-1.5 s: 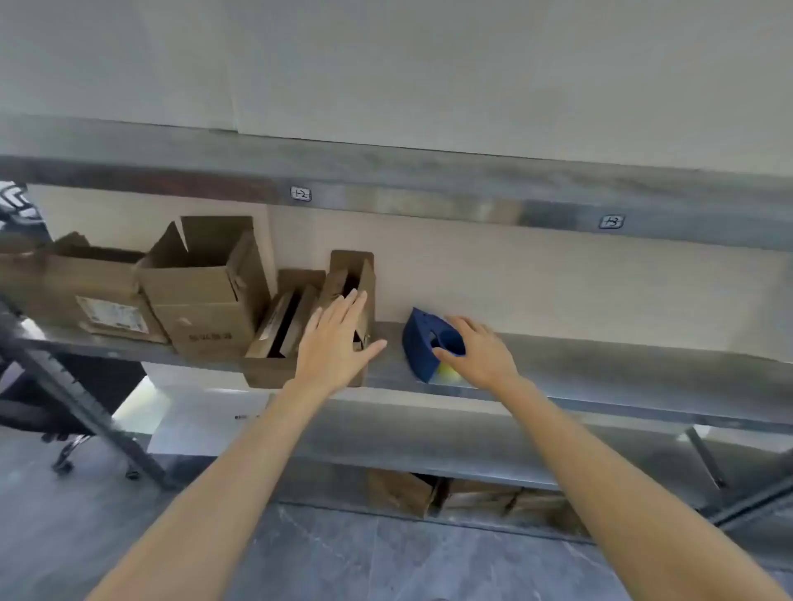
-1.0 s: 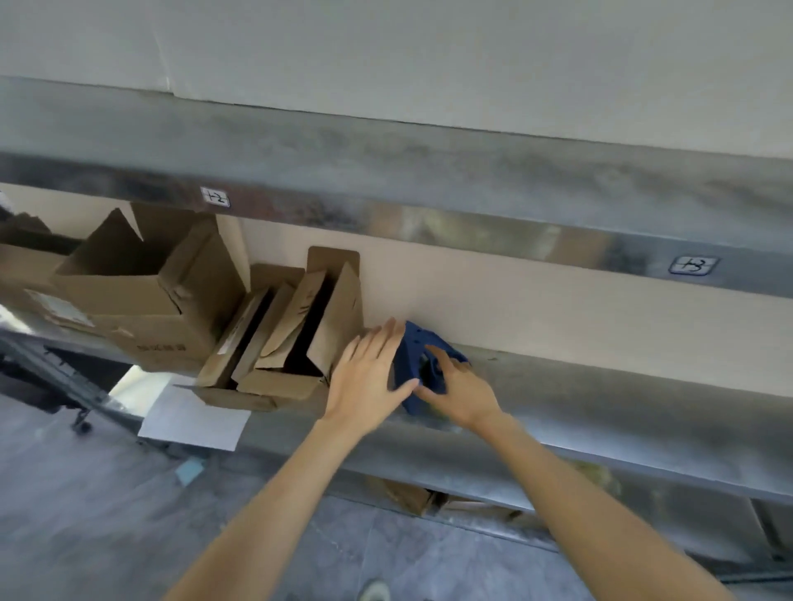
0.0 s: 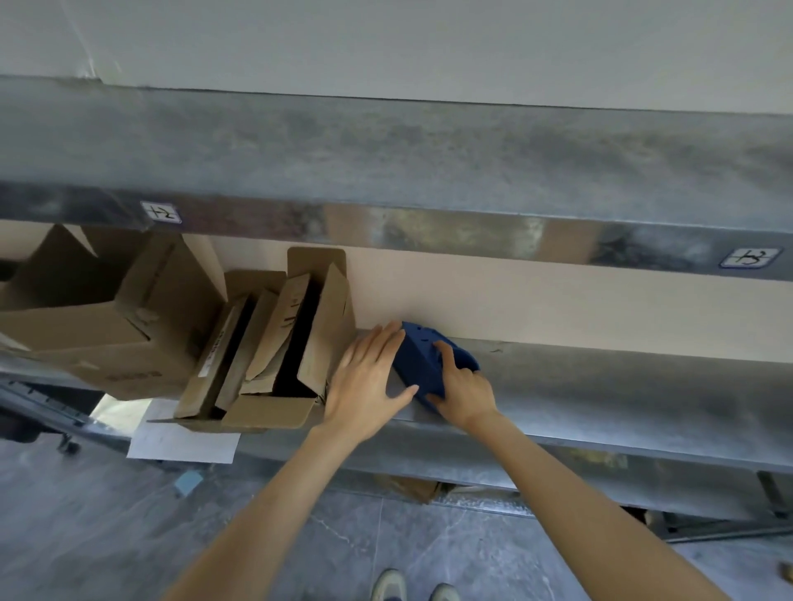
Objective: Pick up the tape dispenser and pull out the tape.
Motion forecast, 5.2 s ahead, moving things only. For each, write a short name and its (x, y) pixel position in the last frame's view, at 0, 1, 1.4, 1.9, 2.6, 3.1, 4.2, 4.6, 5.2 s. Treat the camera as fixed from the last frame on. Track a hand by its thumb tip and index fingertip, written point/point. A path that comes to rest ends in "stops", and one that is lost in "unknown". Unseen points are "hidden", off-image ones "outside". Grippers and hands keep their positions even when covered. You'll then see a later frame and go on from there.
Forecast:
blue tape dispenser: (432, 364) (540, 371) (573, 372) (571, 372) (572, 383) stops
small brown cardboard box: (299, 344) (299, 344) (299, 344) (299, 344) (299, 344) (305, 346) (438, 366) stops
left hand: (416, 382)/(398, 327) (467, 390)/(452, 338) (490, 393)/(476, 340) (485, 381)/(473, 327) (309, 343)/(278, 298) (280, 375)/(258, 334) (388, 317)/(400, 313) (376, 319)/(387, 318) (383, 335)/(373, 301)
right hand: (428, 391)/(439, 342) (525, 398)/(536, 341) (559, 384)/(565, 345) (554, 375)/(573, 346) (345, 321)/(334, 282) (335, 326)/(317, 313) (440, 368)/(446, 362) (476, 373)/(475, 367) (477, 329)/(479, 331)

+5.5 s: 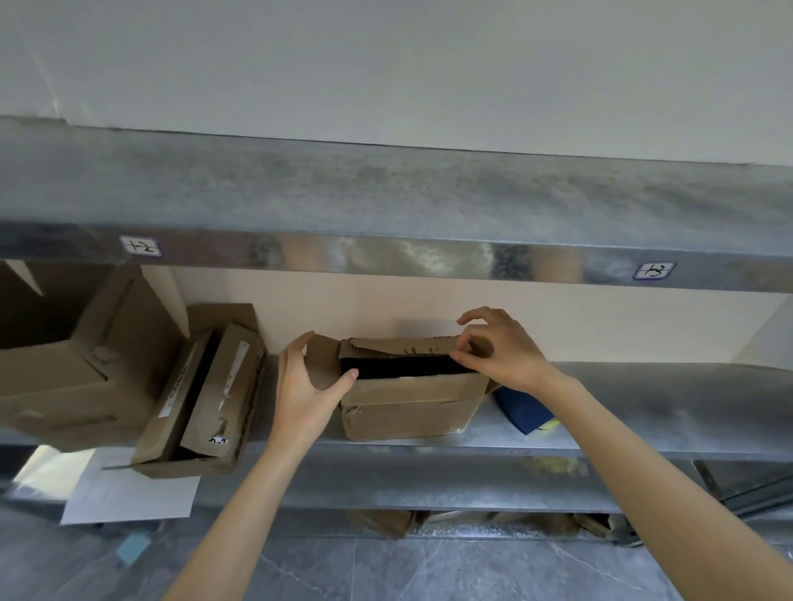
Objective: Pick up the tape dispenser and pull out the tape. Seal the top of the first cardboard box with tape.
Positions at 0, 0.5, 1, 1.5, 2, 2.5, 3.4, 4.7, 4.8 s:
blue tape dispenser: (527, 397) (527, 397) (527, 397) (527, 397) (527, 397) (527, 397) (527, 381) (471, 340) (441, 348)
left hand: (353, 369)/(315, 331) (357, 389)/(326, 332) (365, 396)/(360, 346) (366, 378)/(353, 340) (366, 380)/(366, 349) (384, 385)/(386, 360) (384, 386)/(387, 362) (383, 387)/(375, 349) (383, 388)/(367, 344)
right hand: (452, 353)/(460, 357) (463, 333)/(454, 317) (445, 321)/(440, 304) (448, 345)/(445, 319) (452, 375)/(445, 343) (448, 372)/(441, 355) (515, 396)/(522, 356) (458, 346)/(455, 297) (433, 356)/(422, 307)

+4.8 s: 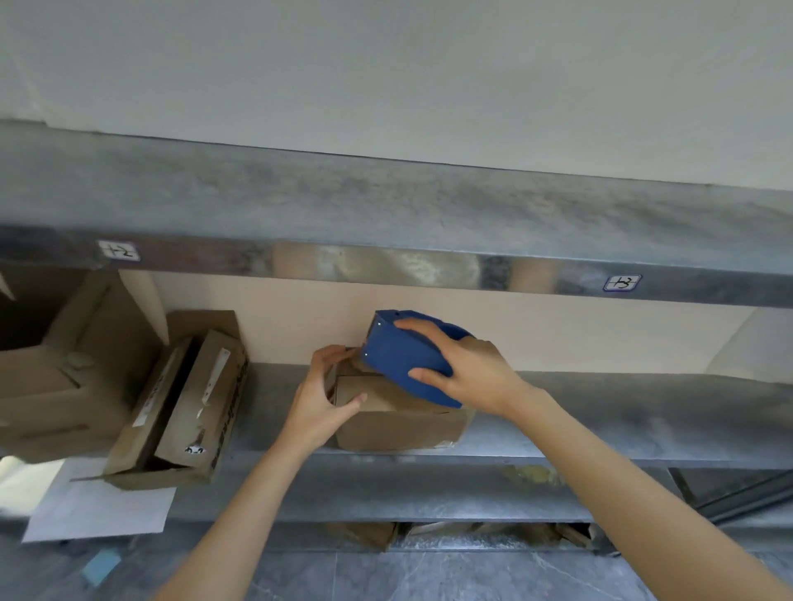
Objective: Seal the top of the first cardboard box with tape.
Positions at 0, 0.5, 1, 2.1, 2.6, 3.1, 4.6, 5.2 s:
blue tape dispenser: (419, 356) (392, 365) (394, 376) (423, 379) (484, 381) (502, 380) (504, 346) (502, 339)
left hand: (365, 397)/(350, 352) (361, 394)/(349, 352) (342, 359)/(352, 328) (339, 349)/(356, 328) (315, 358)/(319, 334) (304, 363)/(312, 337) (345, 387)/(332, 340) (320, 370)/(314, 355)
right hand: (414, 364)/(404, 316) (396, 374)/(372, 336) (398, 379)/(378, 329) (407, 381)/(380, 332) (462, 381)/(435, 335) (479, 391)/(451, 343) (475, 368)/(453, 335) (472, 366)/(448, 335)

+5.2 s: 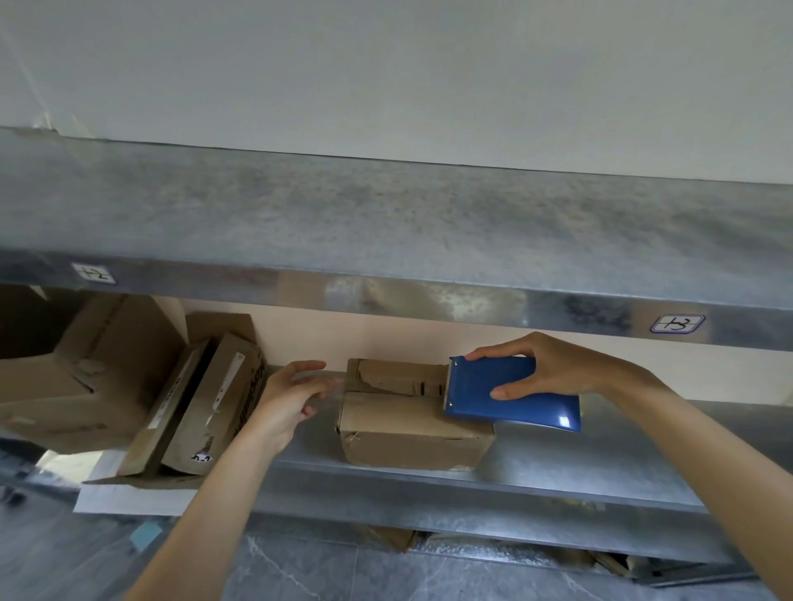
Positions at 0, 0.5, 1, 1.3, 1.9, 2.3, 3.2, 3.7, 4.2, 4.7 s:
blue tape dispenser: (511, 392) (509, 392) (504, 395) (505, 396) (529, 401) (600, 404) (571, 407) (556, 403) (527, 412) (518, 402)
left hand: (328, 382)/(324, 366) (340, 388)/(331, 376) (344, 400)/(328, 388) (418, 403)/(406, 360) (445, 444)/(424, 362) stops
right hand: (490, 393)/(465, 355) (489, 394)/(467, 355) (487, 394)/(468, 353) (488, 394)/(468, 354) (503, 397)/(474, 357) (568, 403)/(542, 361) (542, 411)/(513, 374) (517, 403)/(490, 368) (504, 404)/(504, 361) (494, 406)/(500, 366)

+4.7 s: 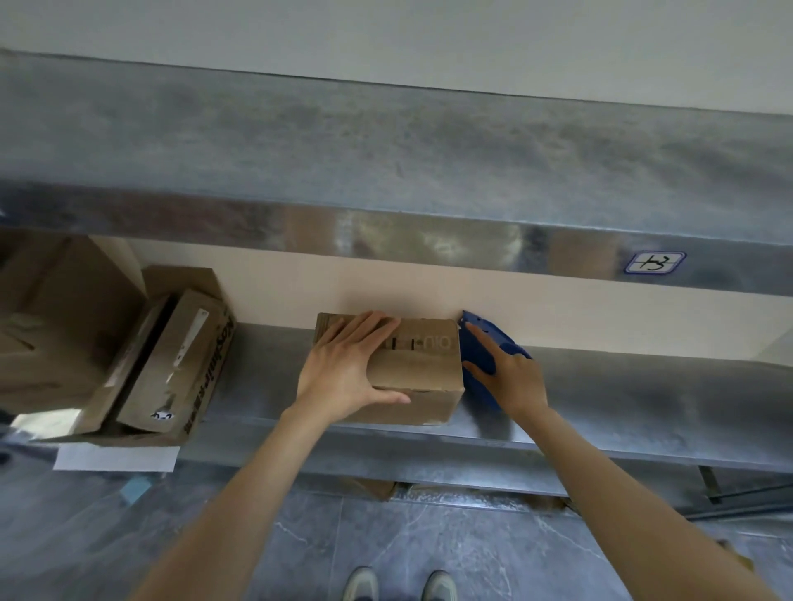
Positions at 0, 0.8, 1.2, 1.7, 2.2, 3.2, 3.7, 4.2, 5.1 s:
left hand: (411, 396)/(394, 317) (413, 397)/(394, 314) (389, 398)/(375, 309) (378, 392)/(369, 313) (381, 393)/(370, 324) (361, 347)/(340, 312) (357, 340)/(327, 308) (350, 349)/(333, 318) (366, 344)/(344, 324)
right hand: (470, 362)/(477, 322) (481, 319)/(490, 289) (407, 332)/(402, 299) (397, 358)/(376, 333) (390, 374)/(376, 331) (389, 349)/(410, 320) (397, 346)/(425, 316) (408, 353)/(429, 324) (397, 350)/(413, 326)

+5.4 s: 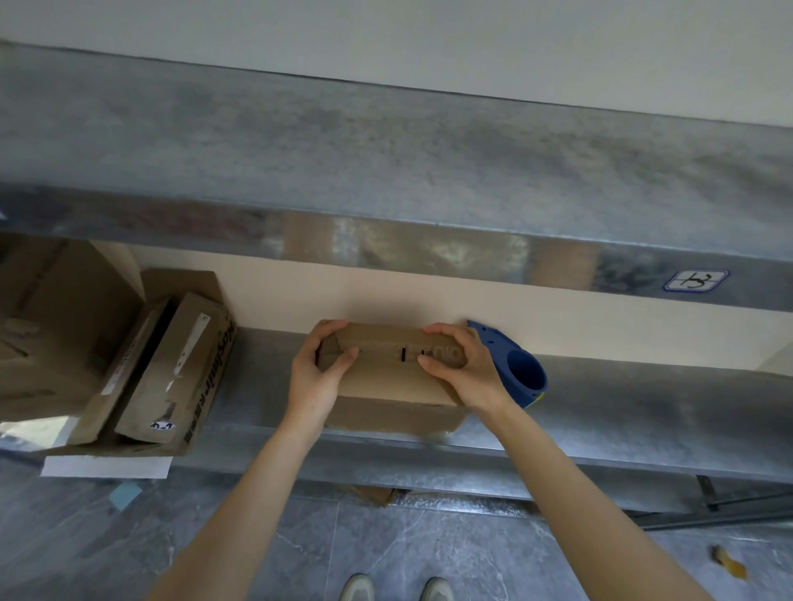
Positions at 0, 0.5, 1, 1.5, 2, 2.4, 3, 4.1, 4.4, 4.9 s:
blue tape dispenser: (509, 363) (509, 363) (509, 363) (509, 363) (509, 363) (509, 363) (498, 373) (516, 359) (521, 376) (502, 422)
small brown cardboard box: (393, 375) (394, 375) (398, 376) (389, 383) (399, 387) (394, 389) (394, 396) stops
left hand: (358, 349)/(352, 324) (351, 347)/(347, 324) (356, 357)/(332, 330) (357, 365)/(324, 331) (403, 395)/(356, 357) (380, 402)/(351, 357) (381, 396)/(347, 354) (371, 402)/(345, 359) (394, 382)/(389, 346) (403, 398)/(430, 365)
right hand: (415, 357)/(422, 329) (428, 352)/(428, 325) (428, 352)/(437, 322) (424, 369)/(428, 346) (425, 378)/(418, 348) (409, 388)/(401, 355) (493, 379)/(489, 345) (495, 362)/(484, 322) (506, 382)/(488, 332) (496, 433)/(451, 392)

